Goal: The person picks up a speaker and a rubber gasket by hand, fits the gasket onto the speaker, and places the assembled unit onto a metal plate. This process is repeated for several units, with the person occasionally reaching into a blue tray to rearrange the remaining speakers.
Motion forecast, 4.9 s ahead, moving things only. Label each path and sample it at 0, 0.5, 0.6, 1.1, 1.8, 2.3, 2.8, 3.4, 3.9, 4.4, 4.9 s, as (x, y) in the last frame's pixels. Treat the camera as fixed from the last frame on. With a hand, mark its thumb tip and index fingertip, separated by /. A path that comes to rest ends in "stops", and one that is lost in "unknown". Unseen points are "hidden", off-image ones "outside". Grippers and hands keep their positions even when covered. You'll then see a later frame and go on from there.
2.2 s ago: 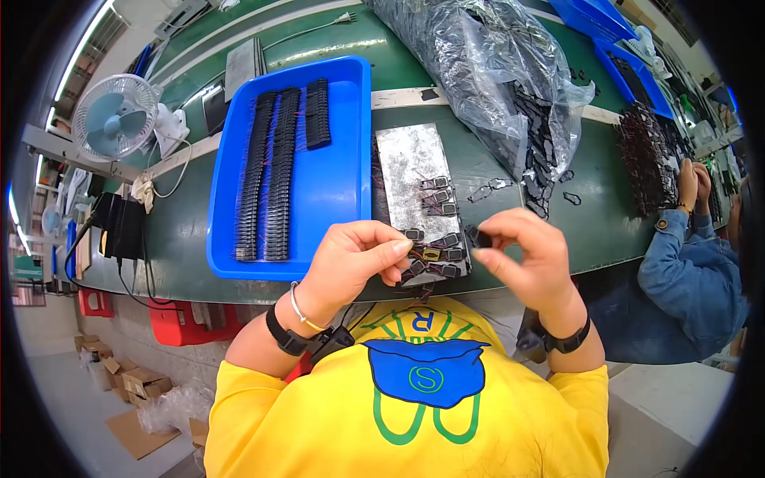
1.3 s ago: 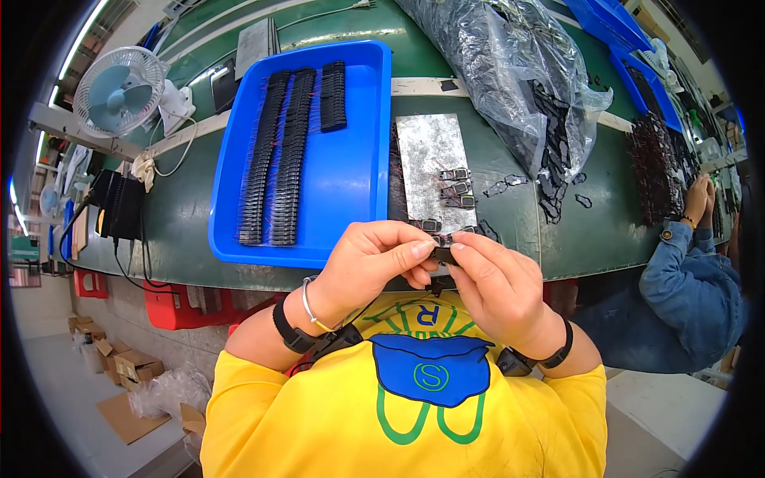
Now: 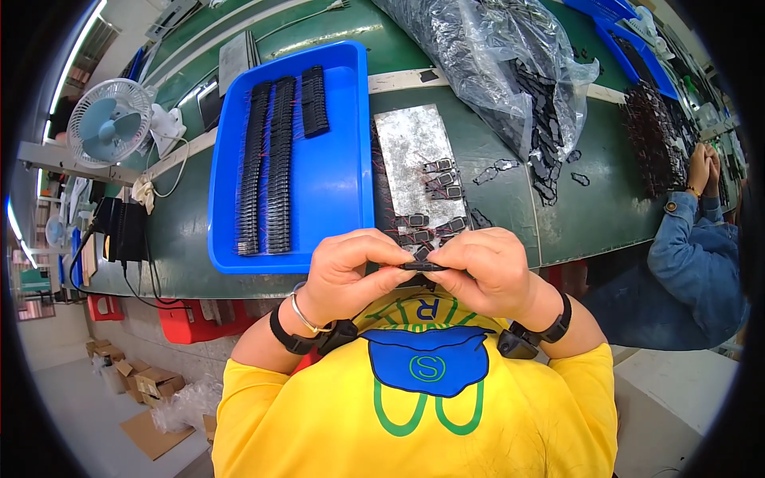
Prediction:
small black wired speaker: (421, 265) (425, 272) (422, 270) (384, 245) (316, 134) stops
black rubber gasket: (421, 266) (425, 273) (423, 271) (384, 247) (317, 135) stops
small black wired speaker: (417, 220) (417, 220) (417, 220) (417, 220) (420, 216) (408, 220) (427, 250) (423, 246) (419, 240) (423, 239) (427, 237)
left hand: (407, 278)/(404, 259) (409, 283)/(408, 267) (409, 281)/(408, 265) (375, 257)/(378, 244) (307, 140)/(303, 130) (385, 257)/(386, 232) (415, 259)/(418, 242) (417, 253)/(418, 241) (417, 260)/(423, 250) (412, 257)/(412, 244) (415, 250)/(417, 239)
right hand: (432, 274)/(438, 261) (426, 278)/(431, 266) (428, 281)/(432, 266) (421, 270)/(418, 249) (420, 221)/(425, 209) (420, 235)/(426, 220) (436, 263)/(438, 240) (439, 264)/(436, 234) (436, 265)/(432, 241) (435, 265)/(434, 249) (445, 261)/(439, 250)

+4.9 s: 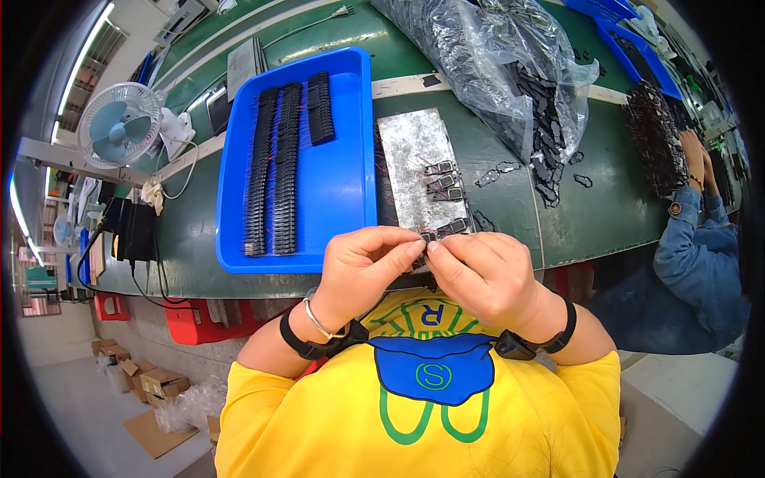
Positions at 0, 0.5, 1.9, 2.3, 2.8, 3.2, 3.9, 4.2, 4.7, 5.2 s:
small black wired speaker: (428, 238) (427, 240) (407, 264) (412, 259) (418, 253) (422, 249) (433, 236) (434, 235) (435, 236) (426, 252)
black rubber gasket: (488, 178) (488, 178) hidden (502, 188) (506, 189) (515, 193) (434, 248) (434, 247) (436, 246) (426, 255)
left hand: (416, 250)/(418, 239) (406, 242)/(411, 246) (373, 248)/(378, 251) unknown
right hand: (446, 262)/(439, 249) (442, 266)/(438, 254) (492, 190)/(491, 186) (512, 199)/(508, 193) (510, 199)/(509, 184) (513, 199)/(515, 188) (447, 257)/(448, 241) (448, 256)/(448, 239) (451, 253)/(451, 238) (440, 262)/(442, 245)

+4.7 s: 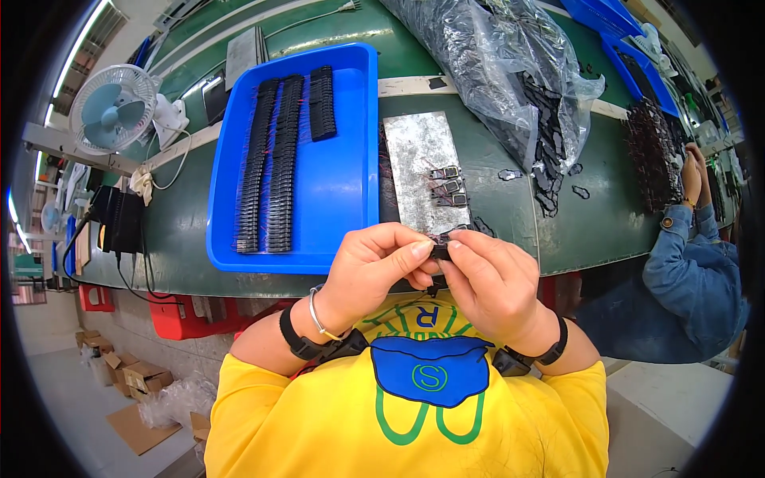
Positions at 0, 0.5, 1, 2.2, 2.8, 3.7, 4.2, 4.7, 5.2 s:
small black wired speaker: (440, 241) (430, 258) (427, 274) (420, 254) (420, 265) (429, 280) (426, 273) (417, 276) (339, 209)
black rubber gasket: (440, 252) (430, 260) (427, 276) (420, 257) (420, 266) (429, 281) (426, 274) (417, 277) (340, 209)
left hand: (418, 245)/(428, 248) (421, 274)/(421, 260) (414, 282)/(412, 268) (404, 269)/(408, 245) (412, 279)/(416, 255) (411, 287)/(417, 274) (412, 284)/(414, 268) (394, 280)/(400, 265) (327, 216)/(327, 205)
right hand: (454, 259)/(457, 245) (443, 268)/(448, 252) (431, 287)/(438, 266) (432, 268)/(437, 250) (446, 277)/(442, 260) (433, 290)/(441, 272) (429, 289)/(437, 269) (419, 290)/(434, 275) (459, 271)/(471, 253)

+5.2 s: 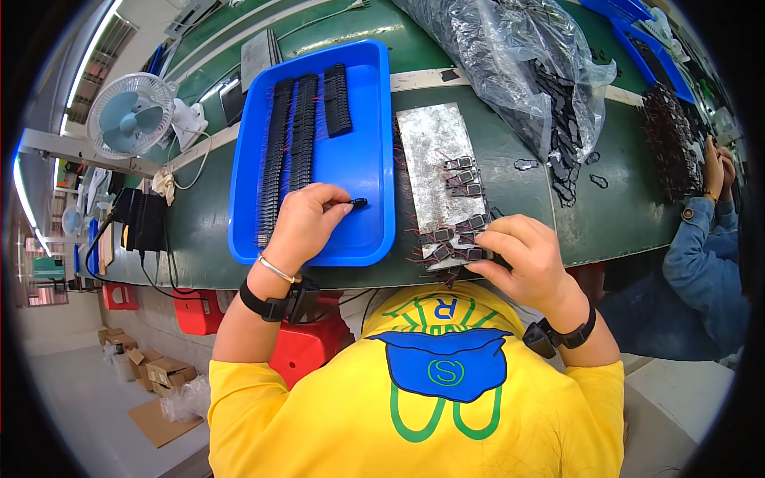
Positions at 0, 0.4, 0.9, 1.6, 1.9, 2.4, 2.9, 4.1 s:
small black wired speaker: (357, 203) (350, 172) (340, 139) (347, 148) (349, 148) (348, 145) hidden (337, 139)
black rubber gasket: (359, 203) (351, 172) (341, 141) (349, 148) (350, 148) (349, 145) hidden (337, 139)
left hand: (346, 210)/(346, 200) (338, 172)/(338, 166) (332, 140)/(326, 129) (335, 152)/(332, 145) (338, 155)/(334, 149) (337, 153)/(332, 146) (348, 140)/(362, 117) (408, 275)/(416, 258)

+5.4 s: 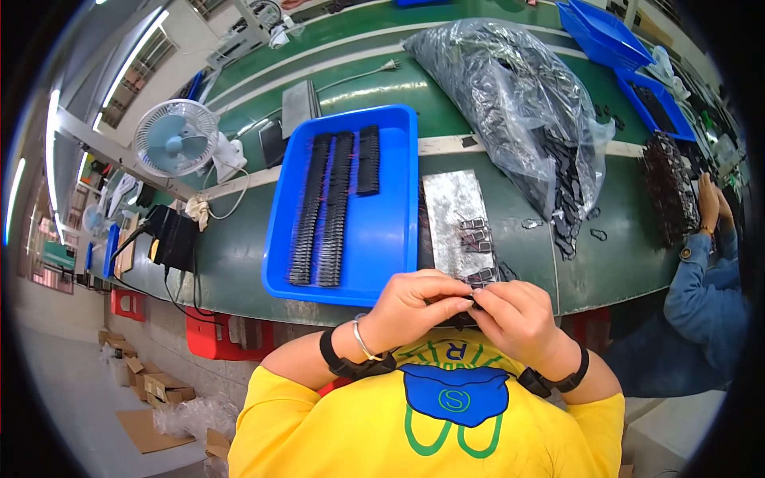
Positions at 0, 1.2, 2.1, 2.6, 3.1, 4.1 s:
small black wired speaker: (471, 298) (469, 287) (480, 279) (488, 291) (482, 283) (485, 271)
left hand: (460, 308)/(467, 288) (452, 286)/(456, 287) (461, 278)/(462, 272) (467, 296)/(472, 288) unknown
right hand: (478, 309)/(482, 295) (484, 298)/(486, 290) (483, 289)/(488, 271) (480, 309)/(478, 300) (484, 296)/(489, 277) (489, 295)/(488, 284)

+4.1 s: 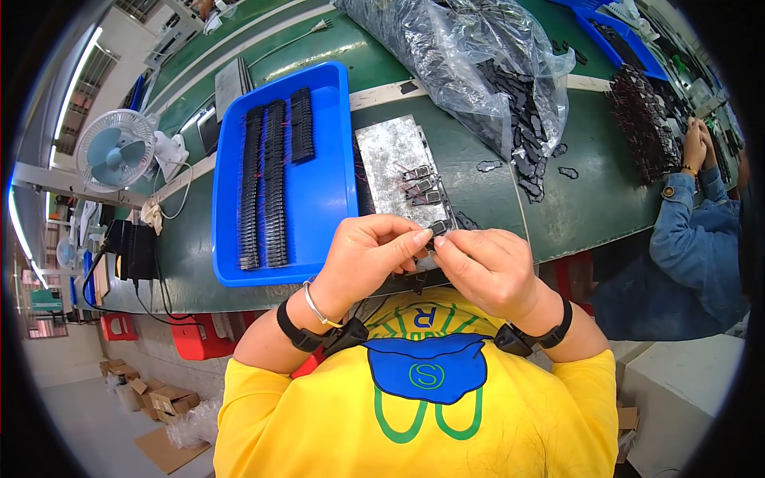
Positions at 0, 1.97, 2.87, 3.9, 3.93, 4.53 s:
small black wired speaker: (439, 228) (414, 264) (406, 262) (407, 262) (407, 263) (417, 242)
black rubber gasket: (489, 165) (507, 207) (509, 213) (496, 223) (489, 228) (411, 255)
left hand: (423, 235)/(424, 234) (378, 250)/(384, 255) (372, 250)/(378, 255) (387, 243)/(392, 246) (388, 243)/(393, 247) (403, 245)/(411, 248)
right hand: (447, 255)/(442, 244) (508, 213)/(510, 202) (516, 224)/(519, 210) (503, 232)/(504, 209) (498, 237)/(498, 214) (440, 266)/(431, 248)

